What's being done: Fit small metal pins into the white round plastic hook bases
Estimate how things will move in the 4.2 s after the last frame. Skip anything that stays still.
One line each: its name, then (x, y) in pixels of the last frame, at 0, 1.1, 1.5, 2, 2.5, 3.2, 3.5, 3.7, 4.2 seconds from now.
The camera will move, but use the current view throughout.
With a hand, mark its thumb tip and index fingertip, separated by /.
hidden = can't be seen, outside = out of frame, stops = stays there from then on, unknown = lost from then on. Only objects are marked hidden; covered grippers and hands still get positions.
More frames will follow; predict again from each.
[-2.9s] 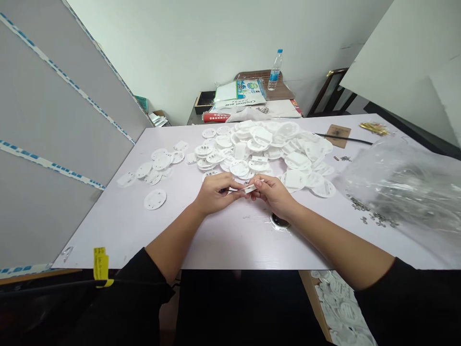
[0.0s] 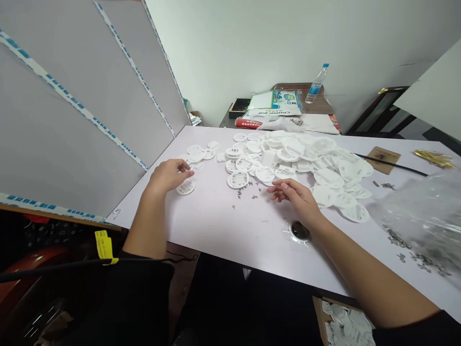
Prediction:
white round plastic hook base: hidden (293, 171) (293, 170) (292, 171) (286, 175) (284, 188) stops
thin dark metal pin tool: (184, 171) hidden hidden hidden (266, 169) (269, 175) stops
left hand: (194, 174)/(190, 172) (262, 185)/(260, 184) (267, 189)/(268, 187) (268, 190)/(267, 190) (273, 173)/(265, 175) (277, 180)/(271, 181) (276, 185)/(273, 181) (273, 181)/(270, 180) (272, 181)/(271, 180)
right hand: (282, 183)/(273, 185) (293, 174)/(293, 176) (294, 175)/(293, 174) (293, 175)/(292, 174) (287, 180)/(294, 166) (282, 185)/(279, 176) stops

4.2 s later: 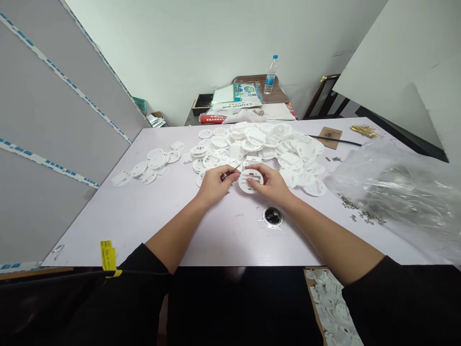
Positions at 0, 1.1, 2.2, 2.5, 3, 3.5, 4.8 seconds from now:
left hand: (239, 174)/(239, 174) (239, 180)/(238, 178) (242, 179)/(238, 177) (242, 180)/(238, 176) (242, 181)/(239, 177) (243, 183)/(237, 179) (245, 178)/(235, 177)

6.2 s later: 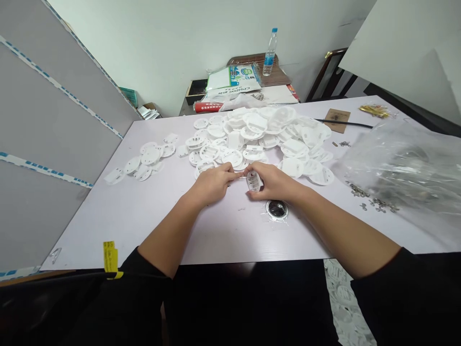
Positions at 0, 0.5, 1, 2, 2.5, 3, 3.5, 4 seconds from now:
left hand: (229, 180)/(244, 178) (231, 182)/(246, 184) (230, 185)/(243, 187) (229, 184)/(244, 186) (230, 184)/(245, 187) (230, 185)/(244, 188) (229, 183)/(244, 182) (232, 183)/(247, 185)

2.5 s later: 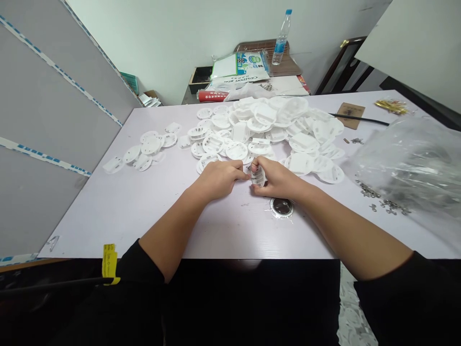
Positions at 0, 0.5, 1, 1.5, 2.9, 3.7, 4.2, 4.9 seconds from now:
white round plastic hook base: (258, 176) (257, 175) (257, 175) (259, 175) (263, 163) (254, 164) (250, 160) hidden
thin dark metal pin tool: hidden hidden hidden hidden (240, 164) (230, 167) (234, 165) (212, 174)
left hand: (234, 177)/(249, 181) (234, 178)/(248, 182) (233, 176)/(248, 176) (235, 177)/(252, 178) (246, 172)/(253, 162) (249, 174)/(240, 171) (243, 166)/(240, 162) (210, 184)/(213, 182)
right hand: (254, 188)/(255, 174) (254, 188)/(255, 173) (254, 187)/(254, 173) (255, 187)/(255, 173) (252, 171)/(261, 160) (261, 155)/(251, 167) (257, 155)/(243, 162) (257, 157)/(256, 151)

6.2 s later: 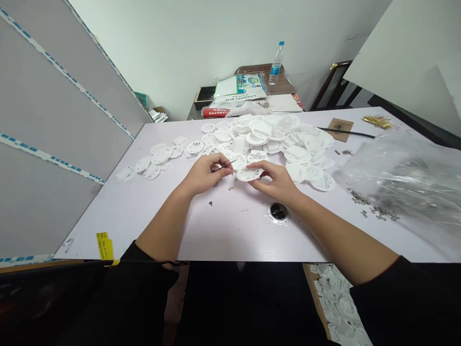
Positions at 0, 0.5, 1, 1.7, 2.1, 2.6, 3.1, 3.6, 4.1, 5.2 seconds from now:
white round plastic hook base: (249, 173) (249, 178) (248, 178) (248, 180) (250, 178) (253, 187) stops
thin dark metal pin tool: (223, 166) (227, 174) (229, 175) (229, 176) (229, 172) (237, 179) (243, 188) hidden hidden hidden
left hand: (232, 171)/(229, 170) (240, 179)/(241, 176) (239, 181)/(239, 179) (239, 181)/(242, 179) (241, 179)/(238, 175) (237, 183)/(241, 177) (239, 188)/(245, 190) (240, 189)/(245, 192) stops
right hand: (250, 181)/(247, 169) (253, 185)/(245, 171) (253, 185)/(245, 172) (253, 186)/(245, 174) (255, 185)/(247, 173) (259, 194)/(252, 186) (261, 196)/(259, 191) stops

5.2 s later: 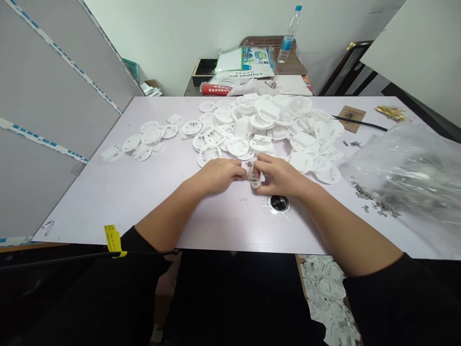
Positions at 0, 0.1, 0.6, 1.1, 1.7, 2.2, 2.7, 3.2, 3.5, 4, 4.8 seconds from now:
white round plastic hook base: (256, 176) (255, 176) (255, 175) (263, 162) (257, 162) (254, 159) hidden hidden hidden hidden hidden
thin dark metal pin tool: hidden hidden hidden (237, 164) (228, 165) (229, 160) (198, 130) (200, 137) (169, 125) (173, 135) (168, 127)
left hand: (239, 176)/(243, 182) (238, 176)/(242, 183) (236, 176)/(243, 183) (252, 174)/(250, 164) (251, 173)/(243, 168) (249, 166)/(238, 164) (202, 133)/(199, 135) (205, 140)/(201, 137) (173, 132)/(175, 128) (172, 140)/(172, 135) (166, 132)/(165, 131)
right hand: (260, 186)/(260, 180) (260, 186)/(260, 180) (260, 186)/(260, 179) (256, 169)/(264, 163) (253, 164)/(254, 165) (250, 160)/(247, 165) (256, 154)/(252, 148) (256, 156)/(252, 154) (256, 157)/(251, 156) (254, 157)/(250, 160) (254, 157)/(250, 161)

